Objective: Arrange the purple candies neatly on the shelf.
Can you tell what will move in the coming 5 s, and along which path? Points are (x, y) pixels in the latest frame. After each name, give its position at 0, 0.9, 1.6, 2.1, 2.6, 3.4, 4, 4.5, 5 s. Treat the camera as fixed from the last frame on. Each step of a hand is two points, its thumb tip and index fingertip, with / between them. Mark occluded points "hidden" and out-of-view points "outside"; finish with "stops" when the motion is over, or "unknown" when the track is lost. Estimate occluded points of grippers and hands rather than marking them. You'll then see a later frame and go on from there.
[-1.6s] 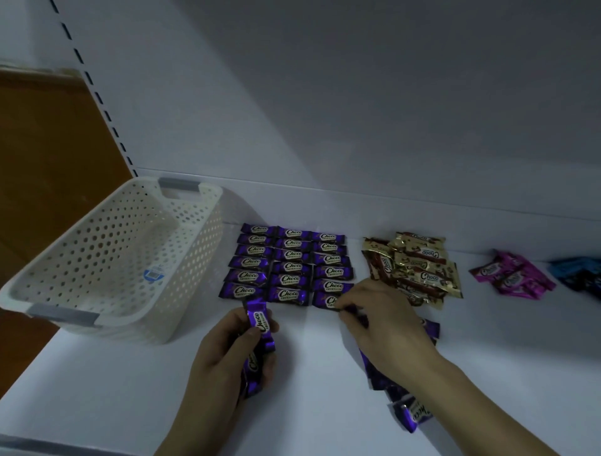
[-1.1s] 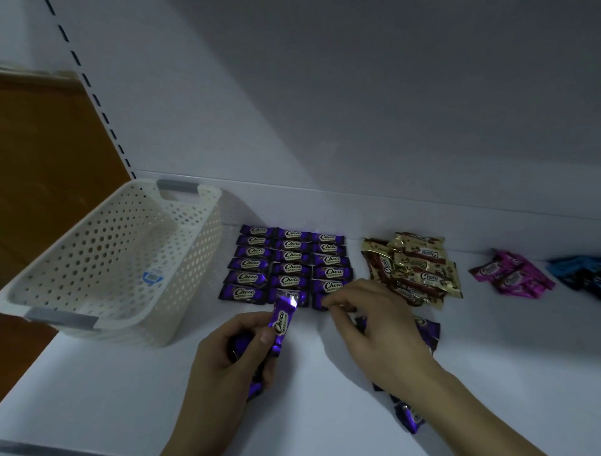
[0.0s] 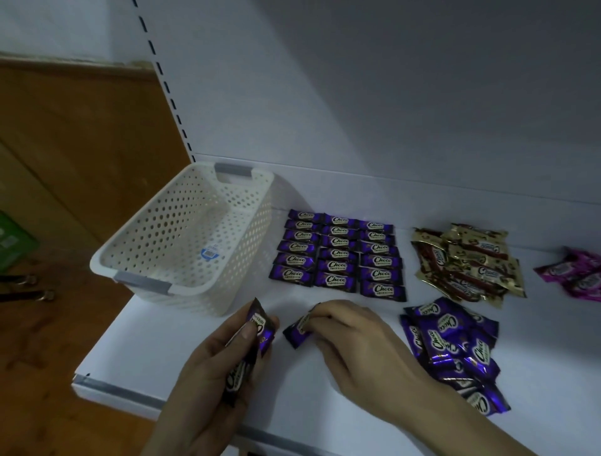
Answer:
purple Choco candy: (301, 328) (293, 307) (283, 291) stops
purple Choco candy: (259, 325) (259, 320) (263, 328) (282, 319) (352, 316) (332, 307) (331, 296) (338, 298) (338, 298)
purple Choco candy: hidden hidden hidden hidden (280, 343) (288, 317) (291, 317) (385, 316) (419, 310)
left hand: (260, 331)/(270, 313) (253, 319)/(255, 313) (252, 332)/(256, 324) (263, 321)/(265, 329) (275, 352)/(284, 318) (292, 331)/(261, 315) (283, 313)/(273, 314) (312, 323)/(320, 323) (319, 341)/(334, 339)
right hand: (322, 338)/(306, 328) (303, 328)/(294, 323) (306, 305)/(286, 295) (296, 318)/(290, 303) (350, 323)/(362, 321) (342, 343)/(325, 314) (335, 323)/(325, 297) (390, 318)/(394, 306) (416, 319)/(431, 293)

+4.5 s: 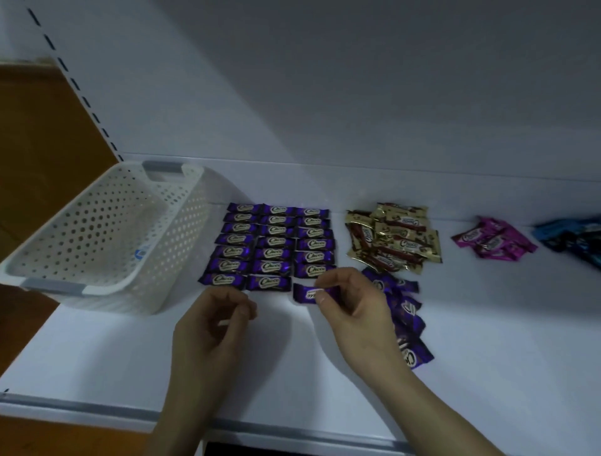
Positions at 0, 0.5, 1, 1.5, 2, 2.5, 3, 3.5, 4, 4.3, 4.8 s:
purple Choco candy: (314, 294) (340, 285) (312, 307) (315, 297) (324, 284) (324, 287) (315, 293) (313, 286) stops
bunch of purple Choco candies: (402, 315) (402, 315) (402, 315) (402, 315) (402, 315) (402, 315) (402, 315) (402, 315) (389, 307) (384, 312) (384, 325)
left hand: (243, 309)/(247, 307) (252, 325)/(263, 321) (261, 319)/(272, 285) (262, 326)/(275, 294) (263, 326)/(275, 296) (265, 327)/(275, 295) (264, 325)/(275, 295) (263, 328)/(274, 293) (283, 325)/(292, 292) (391, 319)/(381, 295) (413, 352)/(401, 315)
right hand: (317, 295)/(318, 283) (336, 292)/(346, 267) (323, 299)/(308, 303) (319, 311)/(318, 297) (323, 296)/(328, 287) (319, 292)/(318, 279) (319, 312)/(317, 301) (316, 319)/(312, 295) (404, 303)/(395, 279) (435, 334)/(420, 305) (445, 304)/(423, 295)

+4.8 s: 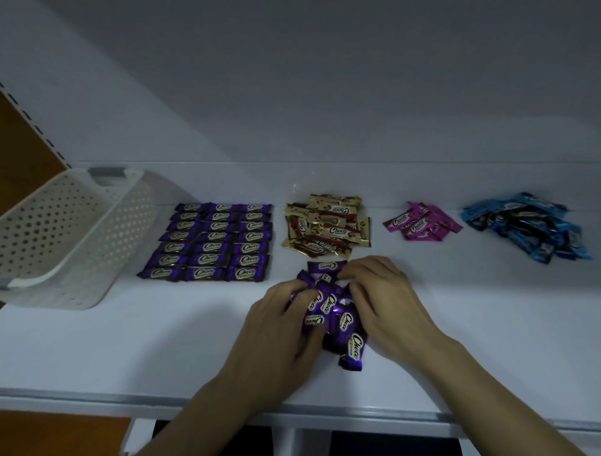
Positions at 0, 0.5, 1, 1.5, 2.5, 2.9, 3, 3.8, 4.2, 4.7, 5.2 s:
bunch of purple Choco candies: (332, 311) (330, 313) (335, 310) (343, 314) (315, 267) (241, 279) (224, 281) (78, 334) (60, 337) (45, 341) (56, 336)
purple Choco candy: hidden hidden (375, 297) (375, 297) (375, 297) (359, 283) (341, 272) (127, 314) (125, 311) (107, 293) (101, 284)
left hand: (318, 324)/(315, 294) (295, 278)/(296, 267) (336, 270)/(341, 259) (350, 322)/(345, 265) (322, 256)/(324, 249) (240, 239)/(257, 245) (225, 243)/(245, 245) (105, 292)/(116, 297) (82, 301)/(87, 293) (64, 304)/(75, 294) (79, 303)/(86, 293)
right hand: (357, 281)/(342, 276) (346, 267)/(337, 261) (350, 259)/(351, 256) (362, 248)/(357, 255) (369, 257)/(364, 258) (351, 286)/(341, 265) (339, 278)/(330, 262) (175, 314)/(172, 302) (167, 330)/(167, 316) (148, 325)/(144, 302) (140, 317)/(133, 289)

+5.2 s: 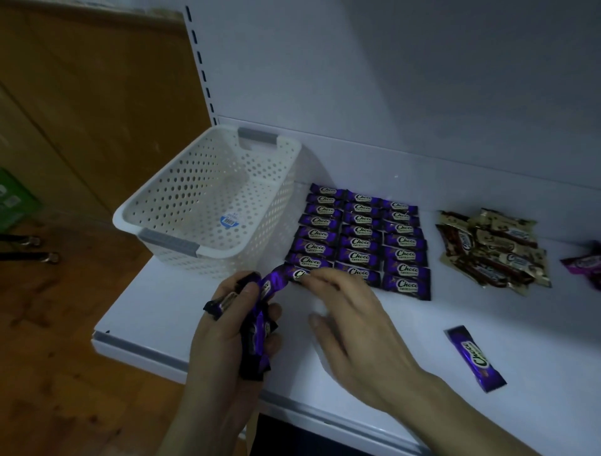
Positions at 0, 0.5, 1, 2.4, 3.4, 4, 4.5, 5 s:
bunch of purple Choco candies: (253, 324) (269, 324) (282, 309) (304, 316) (308, 320) (319, 323) (307, 317) (316, 317)
purple Choco candy: (273, 283) (347, 295) (354, 313) (355, 288) stops
purple Choco candy: hidden hidden hidden (374, 301) (413, 321) (400, 318) (399, 309) (405, 303)
purple Choco candy: (475, 358) (475, 358) (475, 358) (475, 358) (475, 358) (475, 358) (475, 358) (469, 348)
purple Choco candy: hidden hidden hidden (316, 360) (334, 378) stops
left hand: (263, 287)/(264, 275) (283, 286)/(288, 273) (312, 289)/(306, 258) (348, 295)/(344, 290) (329, 289)/(349, 275) (347, 298)/(343, 281) (319, 288)/(335, 280) (328, 291)/(335, 279)
right hand: (313, 314)/(303, 279) (366, 300)/(370, 289) (392, 321)/(377, 314) (391, 304)/(388, 287) (419, 328)/(416, 323) (402, 317)/(399, 309) (411, 337)/(402, 313) (480, 335)/(477, 315)

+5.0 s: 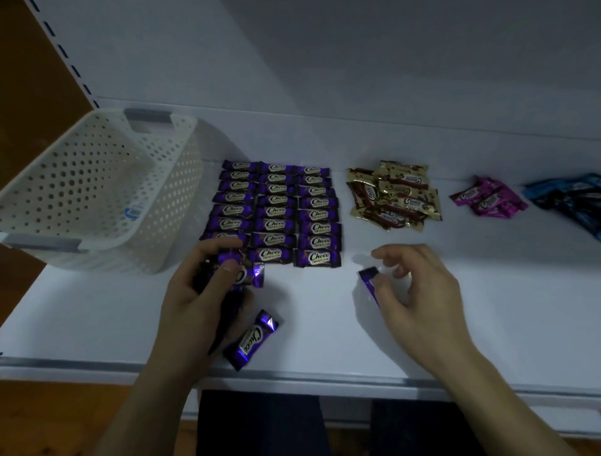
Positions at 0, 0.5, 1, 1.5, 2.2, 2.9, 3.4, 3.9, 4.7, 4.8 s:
bunch of purple Choco candies: (226, 289) (245, 321) (249, 321) (230, 307) (166, 326) (144, 328) (155, 323) (180, 317) (173, 309) (173, 309)
purple Choco candy: (375, 286) (366, 317) (348, 324) (325, 297) (220, 290) (197, 287) (200, 273) (203, 273) (209, 274) (209, 274)
purple Choco candy: hidden hidden hidden hidden hidden hidden (153, 292) (197, 288) (272, 301) (273, 301)
left hand: (235, 262)/(241, 249) (239, 336)/(261, 321) (272, 347)/(268, 327) (243, 292)/(245, 297) (157, 276)/(179, 278) (130, 282)/(151, 283) (136, 282)/(151, 290) (173, 276)/(196, 290) (176, 268)/(185, 276) (177, 273)/(188, 276)
right hand: (378, 273)/(373, 256) (353, 306)/(353, 274) (343, 296)/(338, 277) (337, 287)/(326, 278) (235, 296)/(209, 271) (230, 318)/(216, 296) (228, 312)/(212, 283) (200, 298)/(201, 268) (313, 291)/(279, 287) (317, 284)/(290, 280)

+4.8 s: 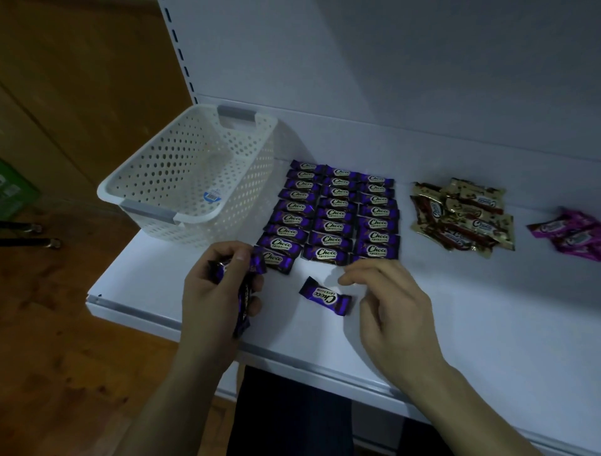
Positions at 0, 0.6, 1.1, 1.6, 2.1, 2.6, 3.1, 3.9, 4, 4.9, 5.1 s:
bunch of purple Choco candies: (239, 284) (247, 274) (254, 285) (257, 289) (261, 292) (286, 298) (290, 304) (286, 315) (285, 311) (280, 280) (295, 279)
purple Choco candy: (326, 296) (322, 298) (311, 295) (316, 270) (316, 267) (322, 269) (328, 271) (328, 271) (328, 271) hidden hidden
purple Choco candy: hidden hidden hidden hidden hidden (314, 282) (422, 308) (391, 297) (388, 293) (403, 272) (403, 272)
purple Choco candy: hidden hidden hidden hidden hidden hidden hidden hidden hidden (326, 277) (344, 276)
left hand: (245, 253)/(255, 258) (259, 275)/(268, 257) (263, 283)/(277, 262) (267, 284)/(280, 265) (269, 286)/(282, 263) (307, 264)/(314, 269) (318, 296)/(310, 250) (298, 282)/(306, 272) (299, 284)/(304, 274) (314, 281)/(308, 276) (331, 279)/(324, 277)
right hand: (372, 288)/(345, 279) (336, 293)/(322, 288) (325, 300)/(316, 290) (330, 289)/(316, 274) (333, 291)/(316, 269) (325, 282)/(328, 260) (411, 293)/(397, 288) (375, 301)/(372, 296) (375, 299)/(371, 291) (400, 283)/(395, 270) (361, 285)/(366, 266)

